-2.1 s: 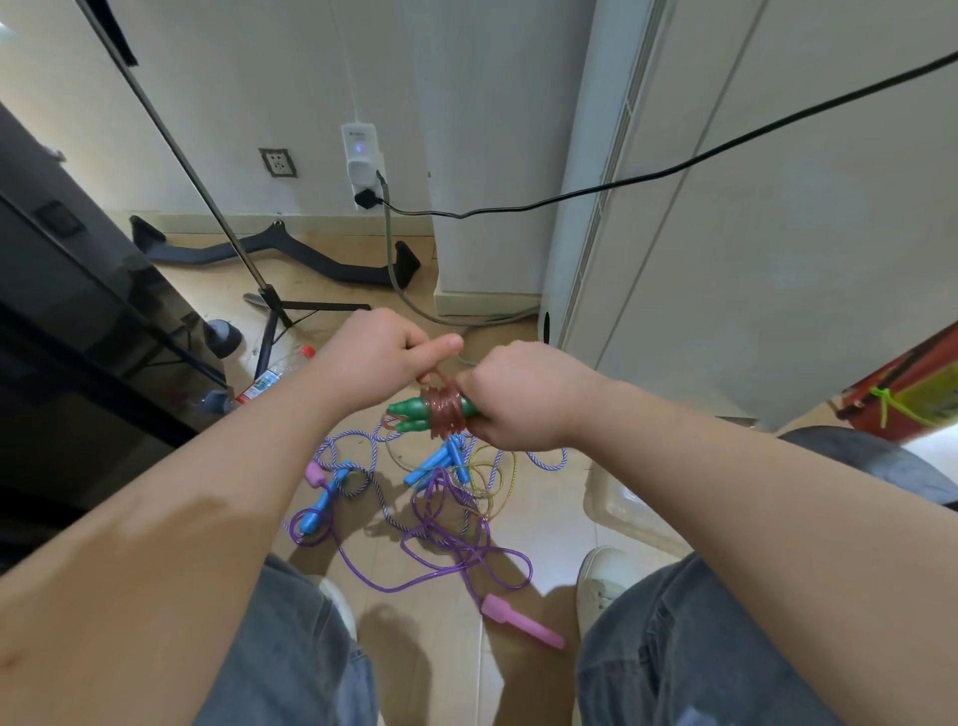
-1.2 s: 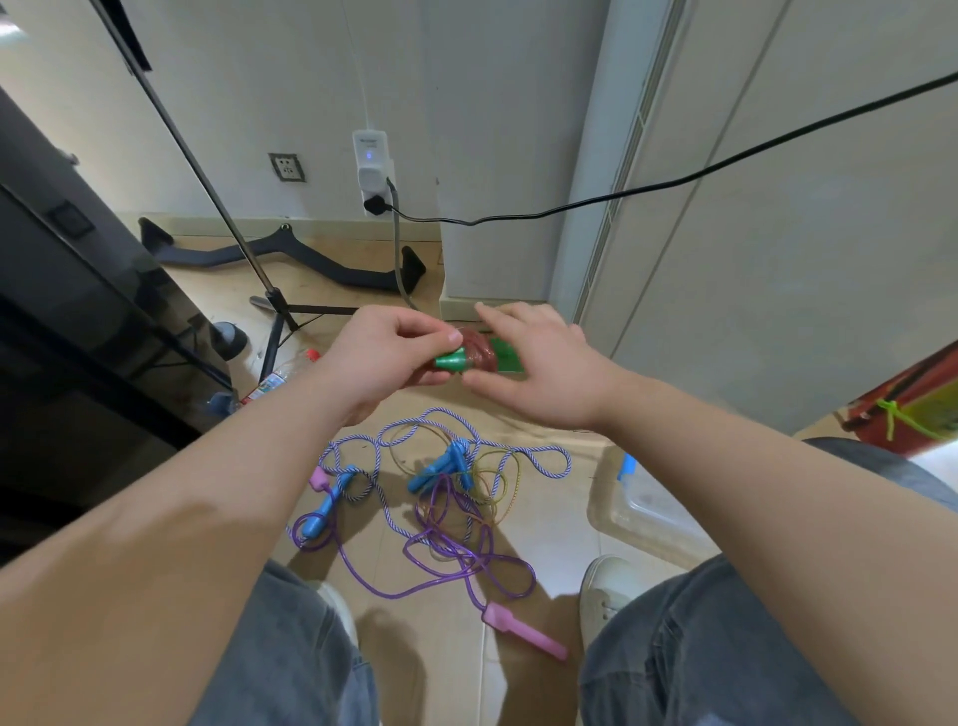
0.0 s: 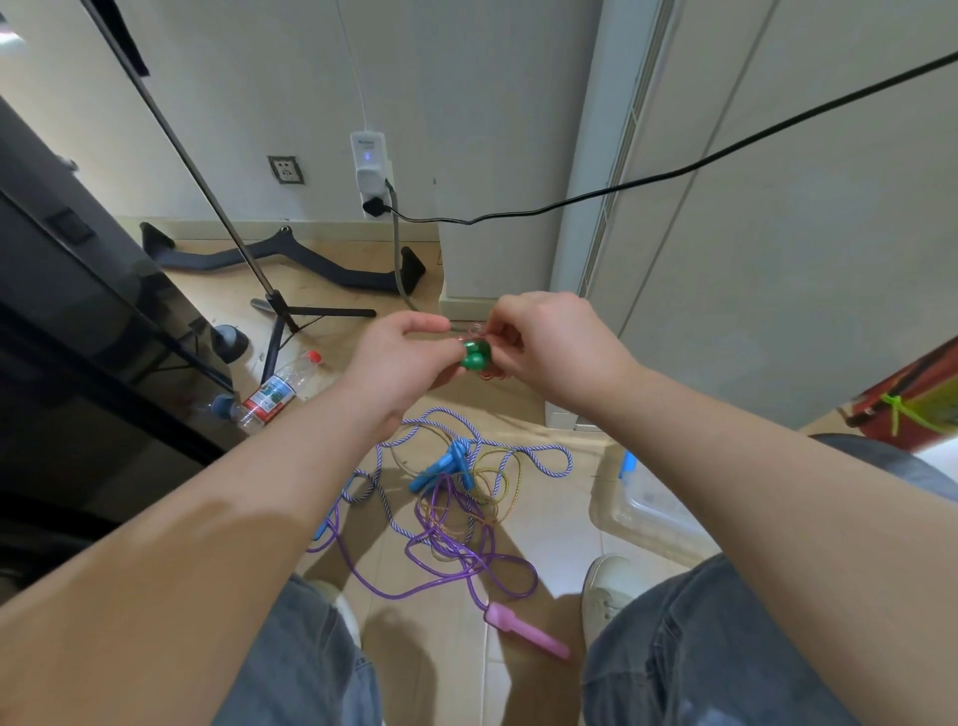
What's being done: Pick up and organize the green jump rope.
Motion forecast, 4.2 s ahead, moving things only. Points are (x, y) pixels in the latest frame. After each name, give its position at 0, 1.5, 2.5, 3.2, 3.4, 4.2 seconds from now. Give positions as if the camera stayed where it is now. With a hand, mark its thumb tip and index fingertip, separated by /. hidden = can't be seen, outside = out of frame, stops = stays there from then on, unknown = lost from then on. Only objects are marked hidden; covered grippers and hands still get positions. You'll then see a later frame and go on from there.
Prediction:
green-handled jump rope with reddish cord: (476, 355) (469, 367) (476, 340) (497, 366) (497, 368) (485, 415)
left hand: (460, 351)/(450, 323) (459, 348)/(461, 330) (437, 317)/(454, 303) (471, 368)/(487, 352) (466, 356)/(482, 345) (455, 383)/(472, 364)
right hand: (482, 338)/(495, 335) (482, 367)/(480, 377) (448, 361)/(450, 310) (480, 385)/(472, 350) (472, 389)/(472, 357) (478, 399)/(478, 380)

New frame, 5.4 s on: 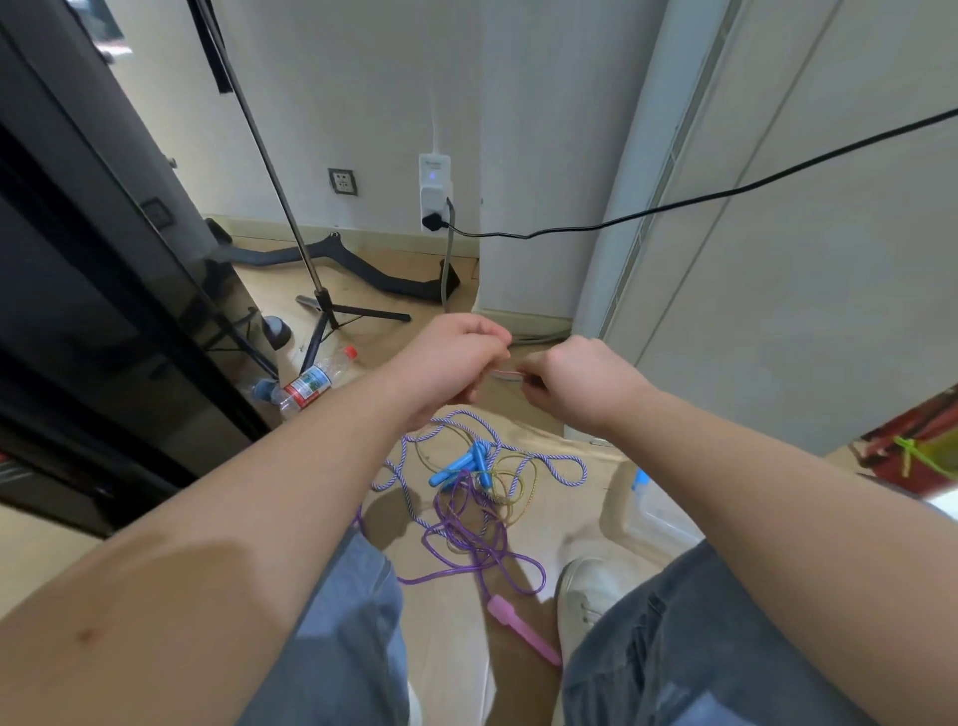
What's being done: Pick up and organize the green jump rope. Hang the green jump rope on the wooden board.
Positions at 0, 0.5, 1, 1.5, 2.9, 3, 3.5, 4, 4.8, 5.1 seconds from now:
green-handled jump rope with reddish cord: (509, 376) (489, 375) (451, 351) (414, 231) outside outside outside outside outside outside
left hand: (497, 353)/(506, 348) (477, 308)/(484, 294) (440, 300)/(439, 294) (391, 125)/(405, 128) outside outside outside outside outside outside
right hand: (529, 378)/(535, 383) (478, 336)/(475, 338) (446, 307)/(444, 313) (402, 114)/(400, 137) outside outside outside outside outside outside

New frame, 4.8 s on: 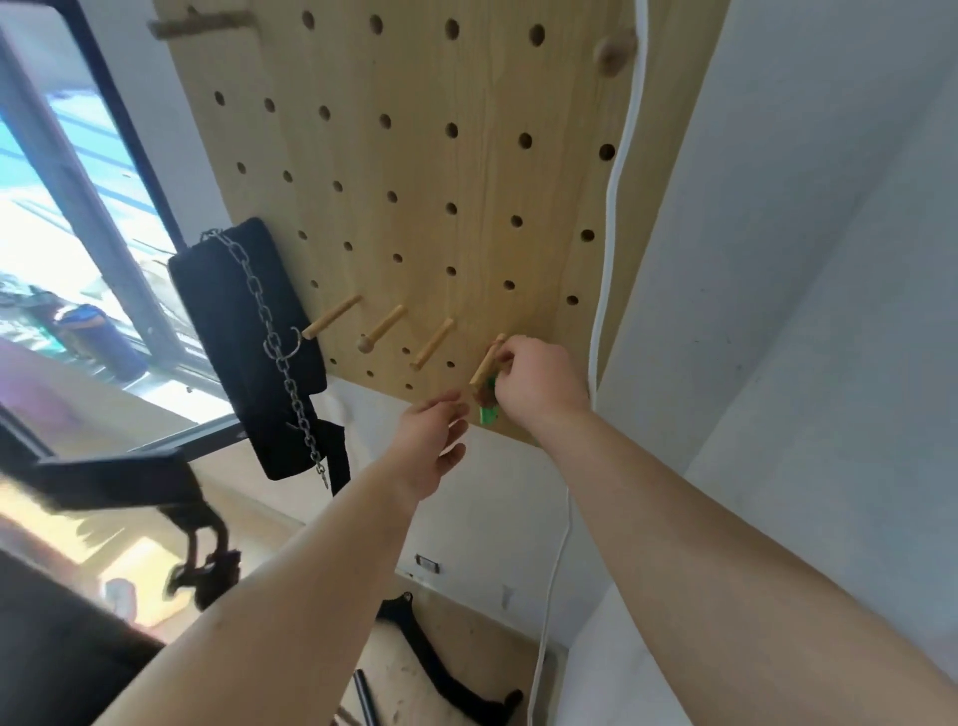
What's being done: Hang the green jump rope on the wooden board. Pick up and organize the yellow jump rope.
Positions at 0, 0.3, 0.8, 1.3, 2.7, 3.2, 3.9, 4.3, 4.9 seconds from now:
left hand: (455, 408)/(462, 395) (422, 532)/(432, 506) outside outside outside outside outside outside outside
right hand: (511, 364)/(494, 364) (476, 505)/(464, 478) outside outside outside outside outside outside outside

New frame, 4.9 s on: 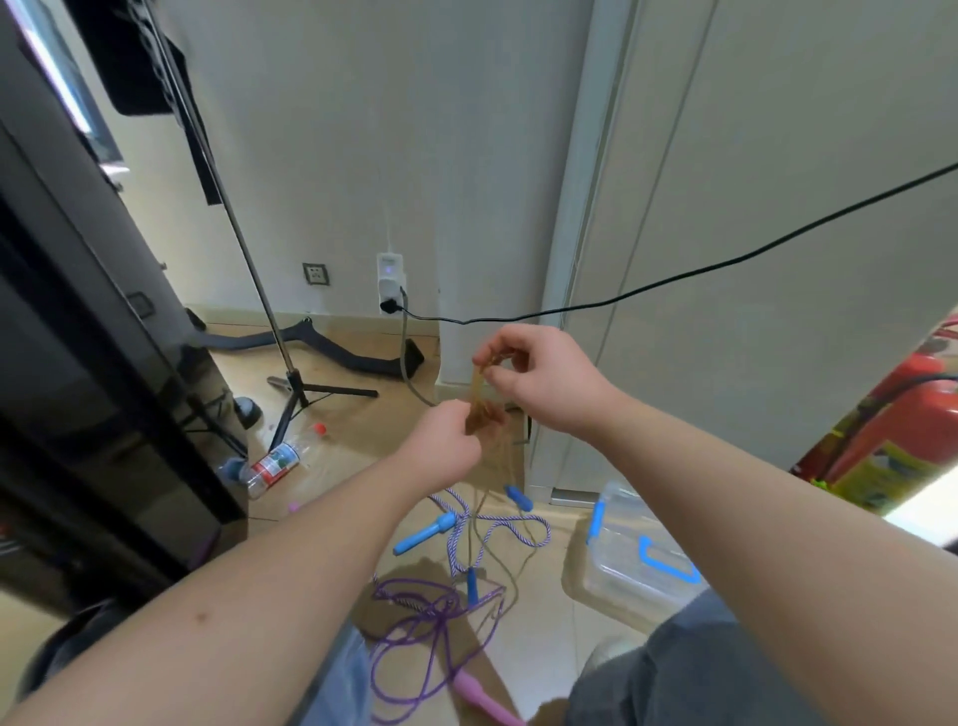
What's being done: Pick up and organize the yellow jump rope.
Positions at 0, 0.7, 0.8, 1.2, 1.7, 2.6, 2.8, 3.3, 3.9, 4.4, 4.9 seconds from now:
yellow jump rope with blue handles: (485, 449) (479, 413) (479, 406) (474, 415) (477, 381) (450, 430) (447, 428) (443, 400) (450, 396) (448, 384) (451, 372)
left hand: (490, 421)/(503, 428) (457, 347)/(476, 345) (450, 341)/(471, 339) (481, 382)/(494, 408) (475, 409)/(485, 417) (443, 369)/(461, 370) (427, 359)/(443, 355) (418, 371)/(427, 360) (430, 400)/(414, 389) (423, 365)/(436, 375) (452, 424)/(451, 433)
right hand: (493, 370)/(477, 363) (484, 462)/(473, 440) (474, 454)/(471, 447) (476, 381)/(470, 411) (508, 344)/(490, 362) (473, 485)/(451, 459) (466, 484)/(457, 486) (448, 399)/(440, 407) (461, 411)/(448, 412) (450, 401)/(443, 413) (453, 390)/(471, 402)

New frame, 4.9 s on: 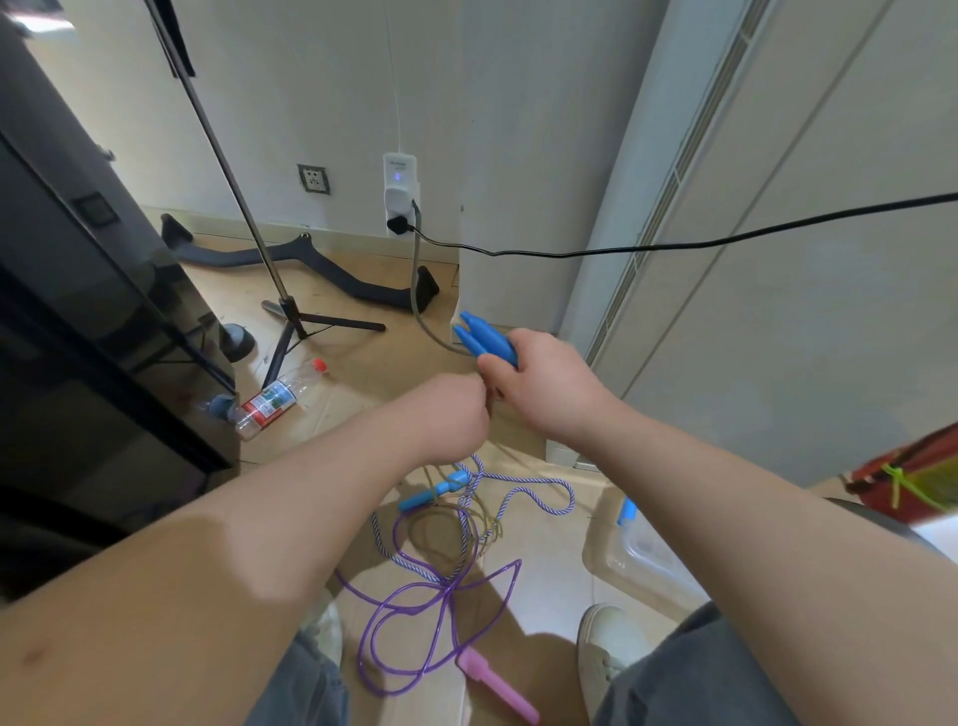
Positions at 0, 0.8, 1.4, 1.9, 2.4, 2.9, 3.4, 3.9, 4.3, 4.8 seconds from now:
yellow jump rope with blue handles: (486, 344) (454, 438) (513, 360) (446, 422) (524, 336) (457, 425) (507, 365) (477, 448) (487, 392) (514, 425)
left hand: (477, 399)/(476, 411) (475, 377)/(422, 413) (503, 394)/(459, 419) (475, 347)/(429, 391) (491, 376)/(478, 416) (484, 381)/(441, 392) (470, 374)/(467, 416) (507, 413)/(452, 409) (456, 392)/(447, 414) (504, 385)/(479, 408)
right hand: (482, 357)/(505, 375) (470, 454)/(477, 455) (531, 373)/(542, 380) (462, 439)/(482, 439) (547, 356)/(550, 362) (472, 442)/(484, 440) (515, 378)/(543, 392) (493, 450)/(507, 448) (494, 417)/(510, 431) (528, 435)/(543, 435)

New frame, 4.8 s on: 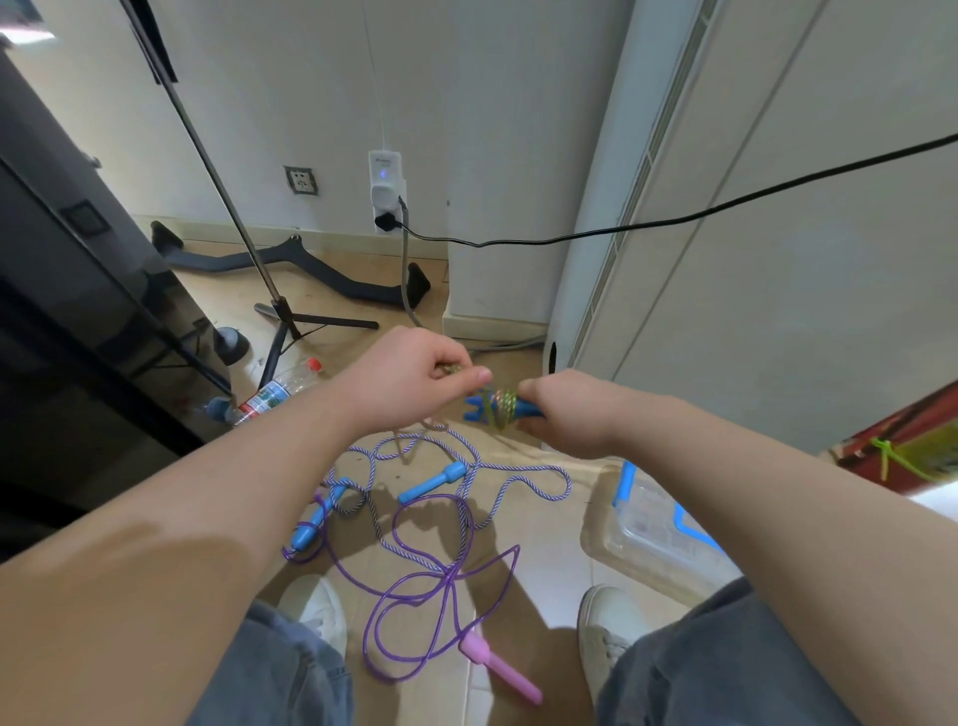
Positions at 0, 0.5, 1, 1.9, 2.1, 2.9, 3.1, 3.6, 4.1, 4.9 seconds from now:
yellow jump rope with blue handles: (501, 407) (489, 349) (502, 390) (512, 358) (498, 382) (447, 388) (490, 341) (511, 343) (526, 345) (523, 359)
left hand: (490, 367)/(466, 391) (450, 353)/(452, 391) (491, 404)/(452, 418) (490, 399)/(456, 427) (491, 414)/(445, 428) (453, 347)/(422, 390) (454, 350)/(444, 399) (481, 382)/(491, 386) (469, 386)/(488, 385) (488, 404)/(509, 413)
right hand: (516, 417)/(530, 416) (489, 380)/(498, 390) (531, 409)/(530, 411) (521, 371)/(542, 383) (527, 399)/(529, 399) (455, 414)/(468, 419) (493, 363)/(505, 382) (509, 360)/(518, 379) (529, 360)/(543, 378) (539, 374)/(552, 382)

